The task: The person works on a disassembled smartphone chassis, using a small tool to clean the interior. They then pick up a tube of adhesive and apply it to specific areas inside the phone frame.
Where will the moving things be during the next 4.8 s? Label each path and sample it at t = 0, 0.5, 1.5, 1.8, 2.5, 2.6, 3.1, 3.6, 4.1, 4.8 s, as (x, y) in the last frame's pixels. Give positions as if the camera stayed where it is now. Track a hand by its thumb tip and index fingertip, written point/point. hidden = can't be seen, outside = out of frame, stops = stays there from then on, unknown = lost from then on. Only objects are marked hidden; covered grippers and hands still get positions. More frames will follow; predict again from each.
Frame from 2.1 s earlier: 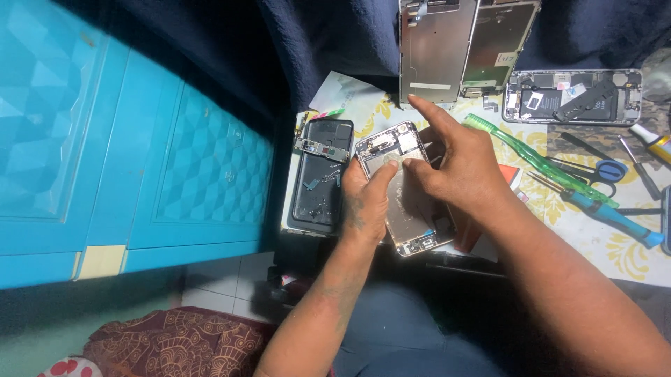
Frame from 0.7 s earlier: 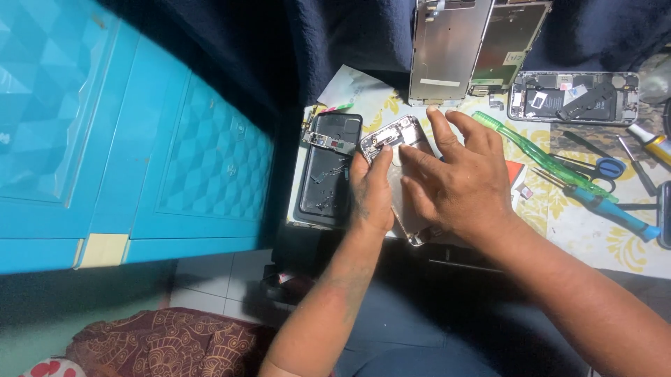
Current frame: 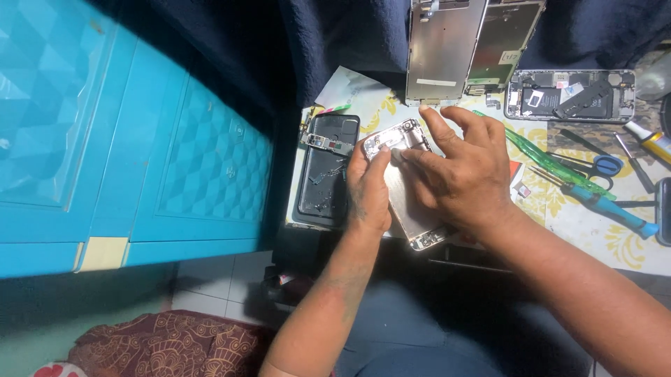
small round metal coin: (398, 156) (424, 159) (421, 167) (424, 165) (424, 163) (424, 163) (425, 187) (411, 180) (405, 186) hidden
yellow T-7000 adhesive tube: (658, 148) (658, 148) (658, 148) (658, 148) (658, 148) (658, 148) (658, 148) (658, 148) (664, 142) outside
white adhesive tube cap: (636, 130) (636, 130) (636, 130) (636, 130) (636, 130) (636, 130) (636, 130) (636, 130) (635, 127) (667, 104)
left hand: (394, 148)/(393, 135) (389, 145)/(390, 141) (383, 148)/(374, 130) (389, 148)/(365, 122) (378, 159)/(350, 133) (379, 160)/(352, 132) (419, 185)/(407, 169) (405, 181)/(405, 181) (396, 183)/(393, 178) (394, 183)/(393, 172)
right hand: (410, 156)/(410, 160) (438, 157)/(437, 160) (432, 167)/(428, 167) (432, 163)/(429, 161) (432, 160)/(429, 160) (435, 160)/(431, 160) (432, 182)/(430, 184) (561, 149)/(558, 138) (655, 159)/(658, 131) outside

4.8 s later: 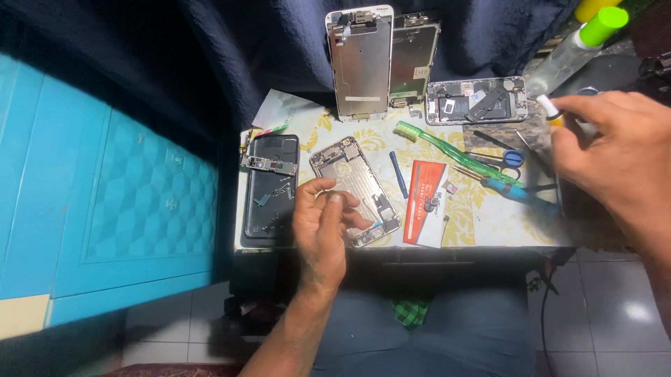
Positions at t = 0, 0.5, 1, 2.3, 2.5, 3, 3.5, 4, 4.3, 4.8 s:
yellow T-7000 adhesive tube: (566, 126) (406, 248) (380, 241) (389, 231) (394, 233) (390, 209) (366, 155) (392, 123) (411, 118) (430, 132)
white adhesive tube cap: (546, 106) (389, 211) (368, 224) (384, 235) (385, 233) (380, 221) (368, 170) (368, 145) (373, 143) (376, 149)
left hand: (335, 198)/(334, 187) (352, 206)/(364, 196) (373, 227)/(369, 222) (395, 243)/(382, 234) (396, 241)/(383, 230) (383, 216)/(383, 226) (370, 170)/(367, 177) (376, 143)/(370, 141) (379, 140)/(374, 138) (381, 147)/(377, 153)
right hand: (563, 125)/(556, 99) (417, 222)/(392, 201) (468, 207)/(419, 202) (418, 201)/(414, 213) (417, 201)/(413, 212) (404, 192)/(403, 201) (392, 134)/(391, 146) (398, 107)/(394, 116) (415, 104)/(396, 118) (411, 108)/(400, 126)

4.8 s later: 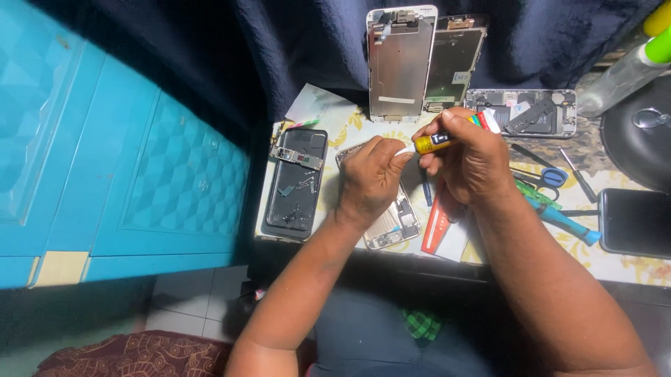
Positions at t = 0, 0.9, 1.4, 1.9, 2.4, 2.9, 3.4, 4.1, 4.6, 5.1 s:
yellow T-7000 adhesive tube: (456, 134) (454, 134) (409, 160) (421, 173) (464, 143) (459, 145) (468, 139) (454, 156) (428, 163) (431, 162)
white adhesive tube cap: (405, 151) (407, 142) (373, 128) (385, 143) (437, 104) (434, 107) (446, 97) (426, 123) (406, 156) (406, 160)
left hand: (409, 149)/(405, 155) (397, 140)/(403, 155) (379, 132)/(393, 131) (395, 150)/(397, 142) (403, 156)/(414, 147) (424, 173)/(427, 166) (446, 179)/(449, 172) (415, 150)/(412, 134) (419, 162)/(419, 159) (426, 153)/(419, 167)
right hand: (446, 112)/(433, 130) (446, 123)/(429, 127) (414, 157)/(393, 146) (403, 164)/(400, 193) (448, 132)/(438, 151) (443, 133)/(438, 153) (454, 125)/(444, 148) (439, 149)/(433, 173) (414, 173)/(425, 196) (417, 177)/(431, 194)

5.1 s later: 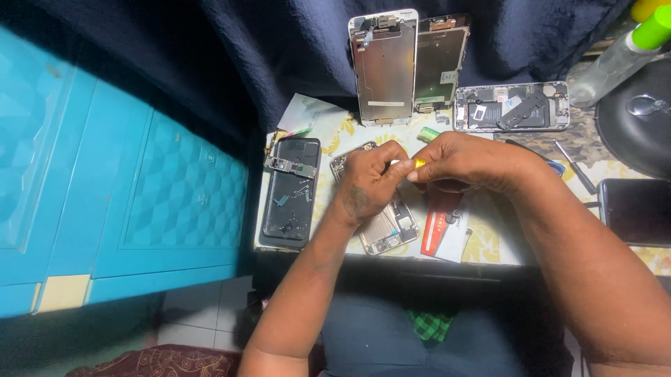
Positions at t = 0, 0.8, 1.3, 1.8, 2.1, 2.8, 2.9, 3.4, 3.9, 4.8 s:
yellow T-7000 adhesive tube: (423, 164) (440, 154) (445, 152) (437, 113) (442, 120) (444, 118) (445, 118) (451, 114) (457, 112) (467, 105)
white adhesive tube cap: (397, 163) (397, 154) (398, 152) (395, 141) (393, 143) (399, 142) (397, 142) (397, 142) (395, 141) (388, 140)
left hand: (416, 156)/(410, 170) (405, 148)/(404, 163) (408, 148)/(405, 163) (396, 140)/(398, 150) (403, 143)/(399, 147) (396, 139)/(401, 152) (400, 141)/(401, 150) (392, 138)/(396, 157) (389, 138)/(393, 156) (386, 141)/(388, 156)
right hand: (410, 180)/(425, 197) (419, 167)/(421, 164) (420, 161)/(420, 150) (449, 104)/(439, 86) (443, 113)/(436, 105) (445, 108)/(439, 105) (447, 108)/(441, 104) (452, 104)/(446, 102) (459, 101)/(453, 98) (472, 96)/(464, 92)

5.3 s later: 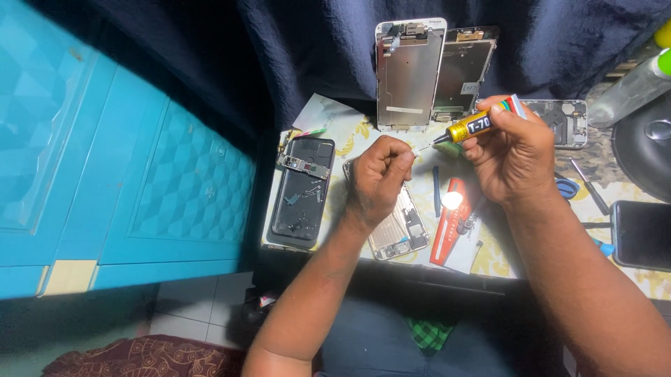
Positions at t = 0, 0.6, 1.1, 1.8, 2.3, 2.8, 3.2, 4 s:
yellow T-7000 adhesive tube: (485, 121) (479, 122) (453, 135) (421, 143) (407, 151) (403, 151) stops
white adhesive tube cap: (414, 152) (384, 184) (369, 222) (391, 227) (393, 221) stops
left hand: (407, 155)/(410, 164) (387, 189)/(387, 182) (375, 223)/(366, 220) (390, 228)/(385, 223) (390, 224)/(389, 220) stops
right hand: (493, 110)/(481, 107) (487, 113)/(476, 109) (456, 130)/(452, 124) (413, 140)/(415, 135) (399, 144)/(402, 147) (395, 144)/(398, 145) stops

